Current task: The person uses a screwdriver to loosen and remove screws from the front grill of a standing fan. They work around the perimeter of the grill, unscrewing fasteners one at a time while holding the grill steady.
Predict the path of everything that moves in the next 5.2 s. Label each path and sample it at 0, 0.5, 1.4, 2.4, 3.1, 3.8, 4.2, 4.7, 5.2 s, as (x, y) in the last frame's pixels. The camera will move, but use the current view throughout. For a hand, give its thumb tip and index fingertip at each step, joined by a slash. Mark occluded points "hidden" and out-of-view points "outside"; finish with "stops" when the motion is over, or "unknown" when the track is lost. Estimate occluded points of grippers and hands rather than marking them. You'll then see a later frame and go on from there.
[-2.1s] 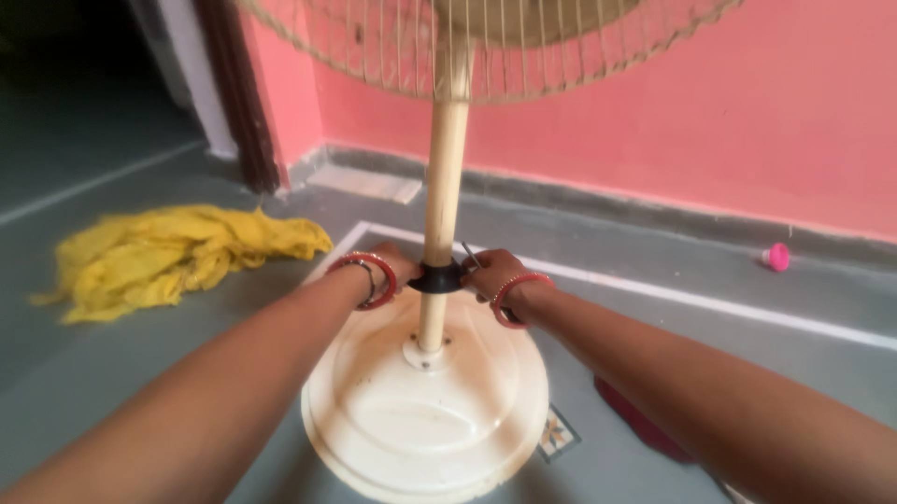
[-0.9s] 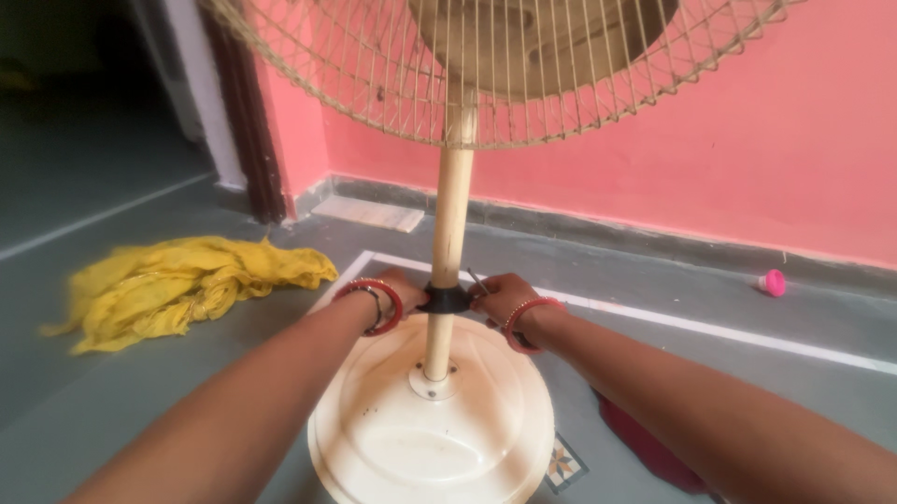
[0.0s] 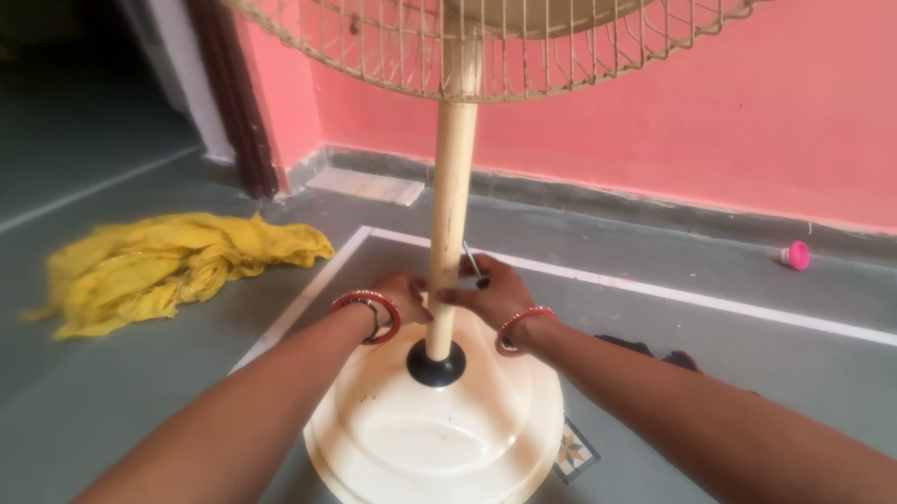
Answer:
black-handled screwdriver: (476, 270) (473, 258) (471, 247) (483, 164) (473, 173) (492, 143) (489, 119) (483, 184) hidden
left hand: (431, 321)/(426, 287) (448, 296)/(450, 264) (448, 290)/(444, 261) (469, 225)/(461, 184) (459, 237)/(437, 199) (460, 166)/(442, 133) (434, 168)/(419, 137) (353, 107)/(349, 68) unknown
right hand: (442, 295)/(457, 272) (432, 265)/(451, 258) (432, 255)/(448, 250) (441, 170)/(454, 161) (440, 180)/(455, 166) (471, 146)/(470, 140) (491, 125)/(475, 116) (494, 252)/(452, 186) unknown

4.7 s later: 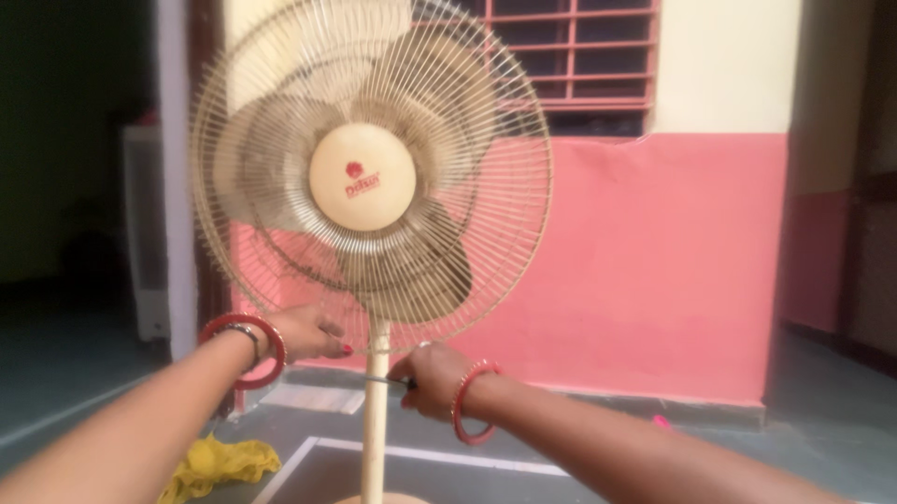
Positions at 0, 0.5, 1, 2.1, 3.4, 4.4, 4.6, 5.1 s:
black-handled screwdriver: (401, 381) (420, 332) (403, 274) (398, 211) (345, 216) (302, 131) (313, 129) (338, 129)
left hand: (347, 354)/(340, 334) (357, 326)/(360, 305) (303, 302)/(310, 275) (344, 253)/(342, 178) (280, 244)/(272, 193) (213, 257)/(208, 224) (230, 239)/(225, 205) (277, 228)/(279, 192)
right hand: (406, 406)/(389, 383) (431, 351)/(409, 336) (408, 291)/(394, 282) (430, 212)/(379, 213) (358, 232)/(347, 222) (304, 127)/(275, 123) (315, 131)/(296, 112) (359, 133)/(317, 109)

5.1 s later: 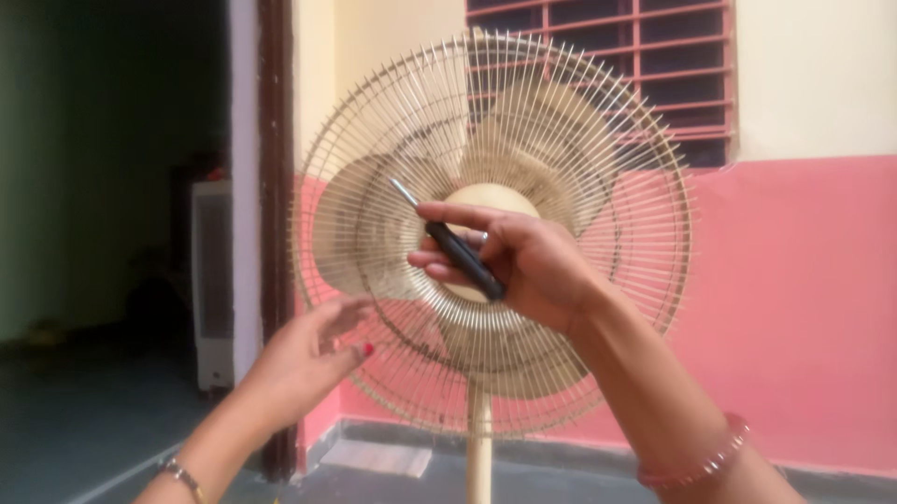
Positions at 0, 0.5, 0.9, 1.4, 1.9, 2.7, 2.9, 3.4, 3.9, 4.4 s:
black-handled screwdriver: (447, 241) (436, 248) (409, 310) (462, 304) (466, 322) (475, 322) (472, 323) (473, 288) (432, 272) (471, 231)
left hand: (372, 347)/(370, 297) (398, 351)/(388, 303) (399, 356)/(385, 290) (380, 362)/(380, 294) (389, 367)/(390, 304) (417, 338)/(408, 324) (420, 335)/(409, 323) (419, 342)/(415, 330) stops
right hand: (474, 247)/(423, 216) (434, 260)/(430, 224) (404, 318)/(412, 305) (442, 296)/(446, 288) (446, 317)/(452, 314) (453, 319)/(445, 339) (448, 318)/(442, 336) (452, 283)/(448, 310) (414, 287)/(433, 309) (454, 229)/(449, 272)

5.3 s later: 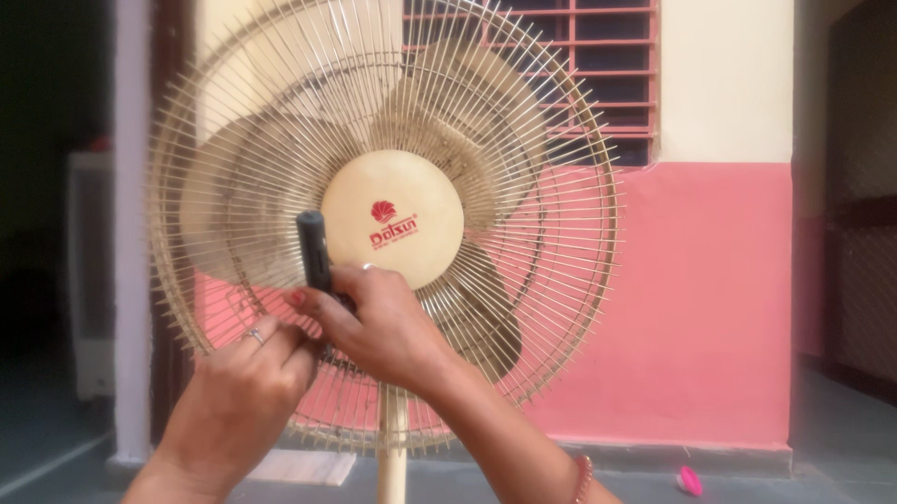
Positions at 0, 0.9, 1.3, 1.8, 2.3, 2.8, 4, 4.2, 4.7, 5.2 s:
black-handled screwdriver: (318, 274) (346, 282) (334, 292) (267, 340) (316, 279) (315, 319) (323, 317) (346, 275) (345, 311) (386, 268)
left hand: (289, 368)/(310, 345) (276, 379)/(275, 365) (270, 367)/(277, 353) (273, 366)/(273, 348) (288, 369)/(284, 354) (288, 370)/(279, 342) (310, 385)/(298, 342) (317, 383)/(306, 355) (329, 387)/(330, 363) (340, 386)/(332, 371)
right hand: (298, 295)/(309, 307) (317, 296)/(328, 294) (306, 313)/(319, 310) (262, 356)/(273, 338) (293, 310)/(300, 302) (294, 355)/(295, 338) (309, 342)/(309, 343) (332, 305)/(328, 304) (336, 342)/(345, 331) (361, 284)/(359, 285)

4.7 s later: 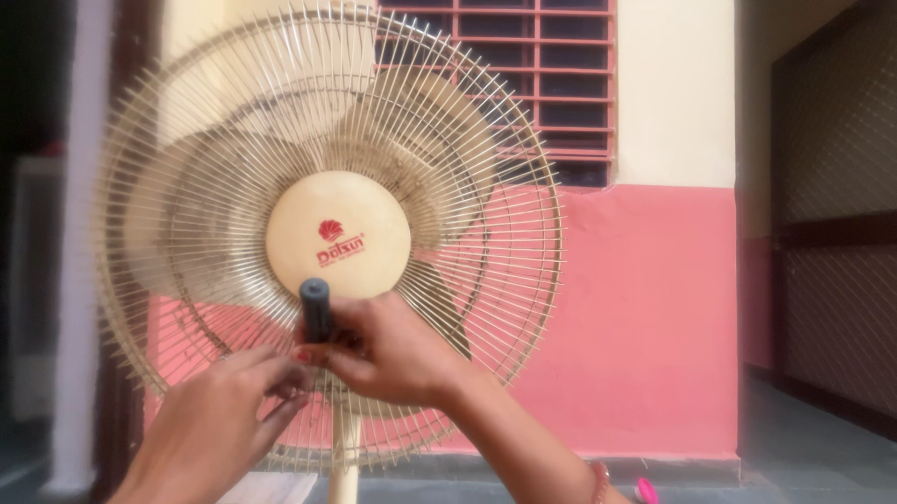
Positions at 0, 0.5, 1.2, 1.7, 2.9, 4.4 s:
black-handled screwdriver: (317, 328) (358, 287) (310, 341) (320, 334) (356, 316) (265, 417)
left hand: (292, 407)/(293, 383) (304, 405)/(295, 390) (309, 406)/(298, 378) (305, 410)/(298, 394) (293, 410)/(298, 394) (232, 459)/(225, 469)
right hand: (307, 358)/(316, 348) (335, 301)/(331, 303) (310, 373)/(317, 365) (306, 368)/(307, 358) (340, 338)/(339, 335) (256, 452)/(250, 445)

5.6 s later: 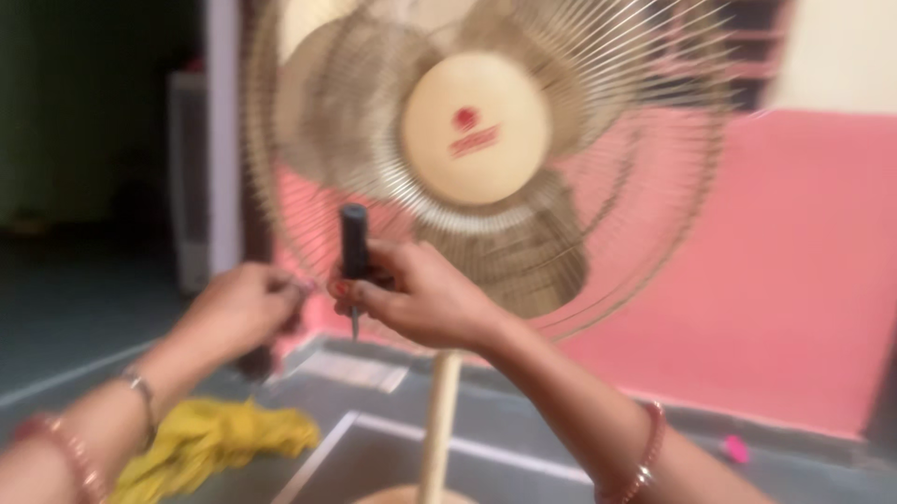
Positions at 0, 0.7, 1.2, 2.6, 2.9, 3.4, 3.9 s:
black-handled screwdriver: (355, 266) (236, 432) (134, 339) outside outside outside outside
left hand: (304, 306)/(292, 309) (230, 484)/(223, 474) (123, 401)/(139, 397) outside outside outside outside
right hand: (346, 290)/(344, 291) (215, 452)/(219, 450) (112, 354)/(113, 367) outside outside outside outside

